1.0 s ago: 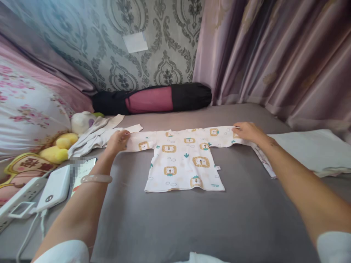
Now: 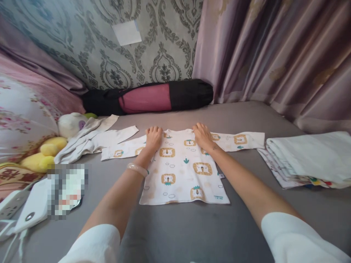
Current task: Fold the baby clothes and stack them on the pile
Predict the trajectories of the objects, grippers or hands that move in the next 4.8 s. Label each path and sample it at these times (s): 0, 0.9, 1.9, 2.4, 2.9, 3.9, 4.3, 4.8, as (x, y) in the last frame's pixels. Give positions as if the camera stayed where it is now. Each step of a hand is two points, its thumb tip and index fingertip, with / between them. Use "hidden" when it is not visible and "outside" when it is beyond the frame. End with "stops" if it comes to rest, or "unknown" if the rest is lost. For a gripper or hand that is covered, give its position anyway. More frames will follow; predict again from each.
left hand: (160, 135)/(162, 133) (151, 150)/(146, 149) (149, 183)/(143, 194) (153, 159)/(150, 166) (151, 152)/(151, 156) (198, 178)/(191, 163) (200, 180)/(192, 163) (205, 185)/(189, 160)
right hand: (197, 132)/(192, 131) (217, 147)/(211, 147) (222, 184)/(231, 195) (197, 160)/(197, 154) (191, 159)/(195, 147) (205, 178)/(203, 163) (205, 135)/(199, 134) (203, 131)/(200, 130)

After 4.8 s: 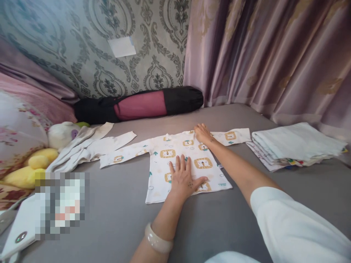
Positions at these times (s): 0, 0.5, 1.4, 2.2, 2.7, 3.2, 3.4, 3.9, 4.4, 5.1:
left hand: (207, 178)/(189, 158) (191, 166)/(172, 155) (176, 159)/(159, 154) (183, 165)/(173, 155) (206, 182)/(194, 160) (206, 180)/(195, 160) (206, 180)/(195, 160) (196, 147)/(197, 143) (204, 142)/(202, 135) (209, 145)/(201, 131)
right hand: (199, 131)/(195, 131) (186, 131)/(185, 132) (168, 133)/(167, 133) (192, 174)/(189, 159) (229, 135)/(225, 133) (239, 134)/(240, 135) (231, 128)/(230, 127) (236, 112)/(234, 113) (245, 105)/(242, 106) (226, 104)/(223, 107)

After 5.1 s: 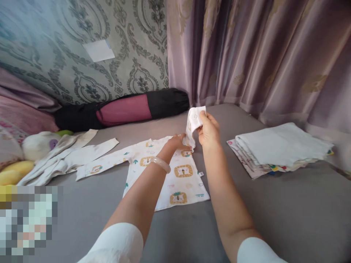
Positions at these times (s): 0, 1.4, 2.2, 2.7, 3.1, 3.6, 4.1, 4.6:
left hand: (192, 150)/(185, 135) (152, 150)/(148, 146) (146, 152)/(146, 144) (145, 154)/(145, 145) (144, 154)/(145, 146) (144, 154)/(145, 146) (144, 153)/(146, 144) (146, 153)/(149, 149)
right hand: (201, 108)/(200, 111) (155, 146)/(154, 146) (176, 139)/(172, 136) (167, 149)/(174, 141) (185, 138)/(185, 139) (184, 137)/(185, 137) (166, 143)/(165, 139) (149, 151)/(153, 142)

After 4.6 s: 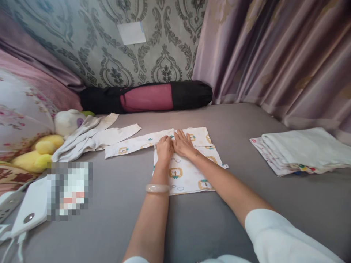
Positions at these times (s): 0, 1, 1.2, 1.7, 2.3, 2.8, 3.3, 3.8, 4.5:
left hand: (170, 142)/(172, 138) (171, 143)/(172, 138) (171, 143)/(172, 139) (176, 156)/(167, 143) (173, 170)/(164, 159) (175, 173)/(168, 161) (177, 176)/(169, 161) (177, 172)/(172, 161) (179, 173)/(167, 160)
right hand: (174, 140)/(175, 132) (206, 133)/(208, 134) (208, 131)/(208, 133) (211, 149)/(208, 145) (209, 163)/(207, 151) (202, 152)/(201, 147) (195, 136)/(201, 129) (172, 138)/(176, 131) (159, 139)/(162, 132)

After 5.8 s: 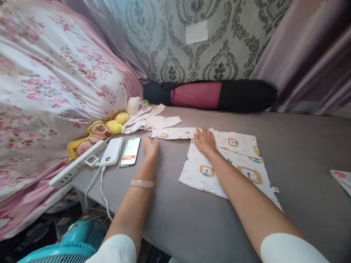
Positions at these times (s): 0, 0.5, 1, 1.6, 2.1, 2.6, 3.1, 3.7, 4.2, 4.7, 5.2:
right hand: (196, 134)/(197, 129) (196, 135)/(197, 129) (189, 137)/(196, 130) (203, 132)/(203, 125) (227, 134)/(220, 137) (228, 142)/(227, 135) (239, 139)/(241, 136) (259, 140)/(255, 135) (216, 146)/(215, 138) (207, 128)/(205, 131) (198, 125)/(199, 127)

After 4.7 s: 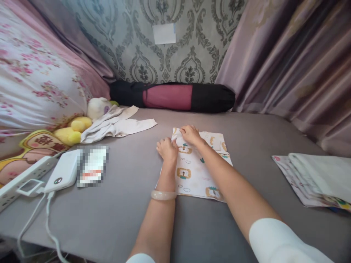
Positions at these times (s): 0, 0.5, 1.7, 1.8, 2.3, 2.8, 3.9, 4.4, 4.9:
left hand: (174, 141)/(172, 141) (169, 142)/(170, 143) (178, 142)/(179, 135) (180, 140)/(179, 137) (190, 140)/(186, 133) (191, 140)/(184, 132) (186, 143)/(181, 134) (178, 161)/(175, 149) (167, 177)/(162, 170)
right hand: (182, 130)/(180, 132) (174, 127)/(174, 128) (181, 139)/(180, 132) (187, 138)/(186, 131) (194, 141)/(193, 134) (204, 138)/(206, 132) (210, 142)/(211, 135) (219, 168)/(217, 156) (239, 192)/(237, 182)

